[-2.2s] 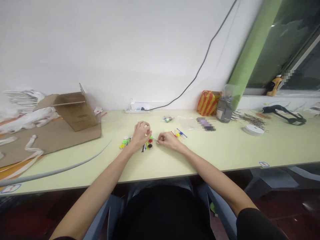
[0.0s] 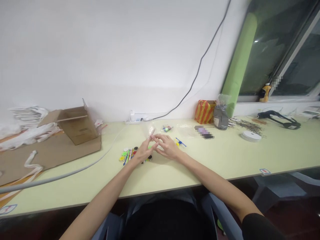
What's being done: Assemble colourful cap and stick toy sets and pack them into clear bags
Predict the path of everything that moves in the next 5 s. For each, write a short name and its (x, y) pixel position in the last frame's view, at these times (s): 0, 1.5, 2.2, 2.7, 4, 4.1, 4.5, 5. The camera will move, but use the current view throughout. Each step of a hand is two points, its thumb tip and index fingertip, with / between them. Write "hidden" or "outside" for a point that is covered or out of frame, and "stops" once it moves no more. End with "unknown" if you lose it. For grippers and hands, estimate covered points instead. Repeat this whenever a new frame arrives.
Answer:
blue cap and stick toy: (181, 142) (181, 142) (181, 142) (181, 142) (179, 142) (180, 142) (174, 128) (160, 139)
left hand: (158, 144)/(158, 134) (151, 139)/(152, 142) (155, 145)/(160, 144) (148, 140)/(156, 131) (148, 140)/(145, 124) (148, 140)/(144, 124) (150, 142)/(149, 127) (152, 144)/(150, 128)
right hand: (155, 148)/(150, 139) (169, 141)/(164, 138) (162, 140)/(161, 141) (161, 145)/(158, 145) (183, 143)/(186, 145) (185, 147)/(188, 148) (180, 132)/(179, 134) (167, 141)/(163, 142)

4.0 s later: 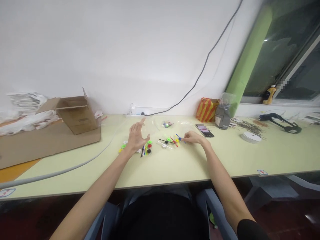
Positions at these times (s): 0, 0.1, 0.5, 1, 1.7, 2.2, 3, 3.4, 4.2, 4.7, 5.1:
clear plastic bag: (150, 129) (149, 129) (153, 130) (155, 132) (157, 136) (157, 132) (147, 125) (158, 132) (163, 142) (161, 142) (161, 146)
blue cap and stick toy: (179, 139) (180, 138) (176, 124) (162, 134) (153, 140) (151, 132) (148, 135) (153, 142) hidden hidden (157, 151)
yellow cap and stick toy: (177, 141) (177, 141) (177, 141) hidden hidden hidden (179, 134) (179, 124) (174, 132) (169, 134) (164, 139)
left hand: (149, 135)/(146, 118) (148, 134)/(145, 118) (150, 136)/(150, 121) (152, 138)/(151, 122) (153, 140)/(154, 124) (149, 135)/(155, 124) (155, 138)/(155, 131) (157, 148)/(162, 138) (157, 156)/(165, 146) (158, 154)/(164, 144) (157, 156)/(163, 141)
right hand: (183, 140)/(186, 142) (185, 143)/(188, 145) (181, 129)/(180, 131) (168, 136)/(163, 138) (163, 141)/(158, 133) (167, 138)/(162, 136) (182, 137)/(179, 133) (183, 124)/(180, 124) (178, 127)/(176, 128) (174, 131)/(173, 131) (169, 136)/(171, 134)

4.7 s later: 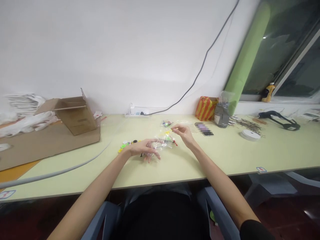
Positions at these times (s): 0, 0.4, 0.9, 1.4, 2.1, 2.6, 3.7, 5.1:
clear plastic bag: (161, 141) (161, 145) (154, 130) (150, 126) (159, 136) (158, 135) (150, 138) (154, 124)
blue cap and stick toy: hidden (156, 150) (154, 137) hidden hidden hidden (156, 140) (156, 130)
yellow cap and stick toy: (168, 133) (163, 139) (156, 133) (147, 134) (152, 143) (151, 142) (150, 141) (153, 130)
red cap and stick toy: (174, 141) (174, 141) (174, 141) (173, 138) (177, 136) (179, 135) (173, 137) (172, 135)
left hand: (158, 153)/(163, 143) (157, 155)/(163, 140) (156, 143)/(157, 127) (154, 137)/(154, 128) (159, 147)/(161, 142) (159, 148)/(159, 146) (145, 126)/(148, 127) (155, 133)/(159, 129)
right hand: (174, 130)/(172, 130) (169, 136)/(170, 133) (175, 130)/(174, 129) (173, 140)/(173, 140) (177, 136)/(177, 137) (176, 132)/(178, 134) (165, 139)/(169, 141) (168, 133)/(171, 134)

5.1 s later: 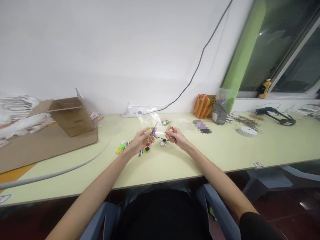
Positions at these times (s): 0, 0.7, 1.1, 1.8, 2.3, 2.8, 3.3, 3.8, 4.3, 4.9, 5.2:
clear plastic bag: (151, 123) (154, 131) (159, 144) (163, 148) (162, 149) (158, 133) (154, 132) (144, 127) (143, 128) (142, 128) (152, 134)
blue cap and stick toy: (154, 129) (157, 140) (160, 150) (160, 156) (161, 153) (159, 142) (157, 136) hidden hidden hidden (153, 142)
yellow cap and stick toy: (150, 129) (153, 141) (156, 150) (156, 155) (157, 152) (155, 142) (151, 139) (142, 133) (142, 136) hidden hidden
red cap and stick toy: (168, 134) (175, 130) (180, 129) (170, 135) (165, 139) (158, 137) (155, 134) (146, 128) (144, 129) (146, 132) (148, 135)
green cap and stick toy: (169, 137) (169, 137) (169, 137) (169, 137) (169, 137) (169, 137) (172, 134) (169, 120) (150, 122) (135, 130) (144, 137)
black cap and stick toy: (164, 140) (164, 140) (164, 140) (164, 140) (164, 140) (164, 140) (164, 140) (164, 140) (164, 140) (164, 140) (168, 134)
left hand: (152, 132)/(157, 128) (159, 146)/(163, 136) (160, 158)/(166, 144) (158, 163)/(167, 155) (160, 160)/(169, 149) (159, 148)/(164, 136) (158, 141)/(159, 133) (151, 133)/(150, 128) (143, 135)/(147, 129) (150, 132)/(145, 125) (155, 139)/(155, 130)
right hand: (166, 132)/(168, 133) (178, 120)/(175, 126) (180, 118)/(179, 127) (169, 132)/(171, 131) (169, 134)/(170, 133) (177, 126)/(174, 126) (178, 133)/(175, 133) (177, 121)/(173, 116) (171, 119)/(169, 122) (164, 134)/(164, 133) (164, 135)/(166, 135)

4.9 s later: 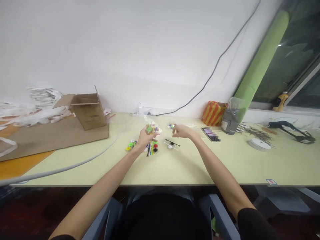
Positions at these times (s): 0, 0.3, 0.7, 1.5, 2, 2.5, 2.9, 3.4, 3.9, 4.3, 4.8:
clear plastic bag: (153, 128) (162, 135) (164, 144) (163, 146) (158, 129) (160, 131) (165, 137) (166, 141) (165, 142) (165, 142) (166, 145)
blue cap and stick toy: hidden (162, 143) (157, 152) (160, 152) (160, 146) (161, 140) (162, 148) (161, 150) (163, 150) (163, 150) (168, 153)
red cap and stick toy: (155, 132) (158, 135) (160, 139) (166, 148) (164, 143) (161, 138) (165, 142) (166, 144) (167, 145) (166, 147) (165, 151)
green cap and stick toy: (150, 129) (157, 137) (162, 143) (161, 142) (157, 131) (158, 134) (161, 139) (162, 141) (162, 141) (162, 141) (165, 145)
black cap and stick toy: (172, 143) (176, 137) (181, 122) (163, 140) (159, 128) (161, 132) (164, 138) (165, 141) (165, 140) (164, 141) (167, 144)
white cap and stick toy: (170, 147) (170, 147) (170, 147) (170, 147) (170, 147) (170, 146) (180, 121) (175, 126) (172, 136) (170, 138) (171, 141)
left hand: (160, 133)/(155, 126) (164, 141)/(165, 132) (166, 147)/(169, 136) (167, 148)/(169, 136) (163, 138)/(162, 129) (164, 139)/(163, 132) (167, 145)/(167, 134) (167, 148)/(168, 135) (167, 147)/(168, 134) (167, 147)/(169, 133) (165, 135)/(169, 135)
right hand: (172, 136)/(173, 136) (172, 138)/(174, 138) (183, 121)/(184, 123) (168, 129)/(168, 131) (173, 149)/(174, 149) (172, 150)/(173, 150) (186, 122)/(184, 123) (180, 123)/(177, 125) (174, 127)/(174, 127) (177, 124)/(171, 125) (174, 127)/(175, 130)

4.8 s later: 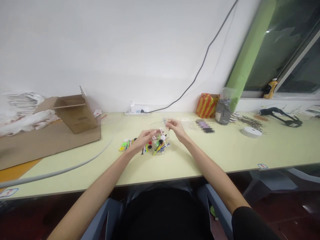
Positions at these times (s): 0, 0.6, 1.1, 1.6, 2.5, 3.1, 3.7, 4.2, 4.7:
clear plastic bag: (159, 142) (157, 147) (162, 146) (159, 148) (160, 150) (160, 149) (161, 148) (162, 145) (164, 139)
blue cap and stick toy: (162, 149) (157, 158) (162, 154) (159, 157) (161, 159) (161, 159) (162, 157) (164, 154) (165, 147)
yellow cap and stick toy: (158, 149) (153, 155) (158, 153) (155, 155) (156, 157) (157, 157) (158, 155) (159, 153) (161, 145)
green cap and stick toy: (157, 142) (154, 149) (157, 147) (155, 149) (156, 151) (157, 150) (158, 149) (159, 148) hidden
black cap and stick toy: (161, 141) (158, 148) (161, 145) (159, 148) (161, 149) (161, 149) (161, 147) (163, 145) (165, 139)
white cap and stick toy: (163, 137) (162, 143) (164, 140) (162, 143) (163, 145) (163, 144) (164, 143) (164, 141) hidden
left hand: (157, 132)/(163, 131) (156, 132)/(157, 131) (155, 130)/(157, 129) (156, 133)/(150, 136) (159, 136)/(157, 132) (158, 135)/(158, 137) stops
right hand: (166, 123)/(168, 126) (165, 130)/(164, 132) (169, 128)/(166, 129) (166, 128)/(169, 136) (160, 135)/(162, 138) (163, 133)/(164, 135) (162, 134)/(163, 136) (164, 131)/(165, 134) (169, 127)/(170, 129)

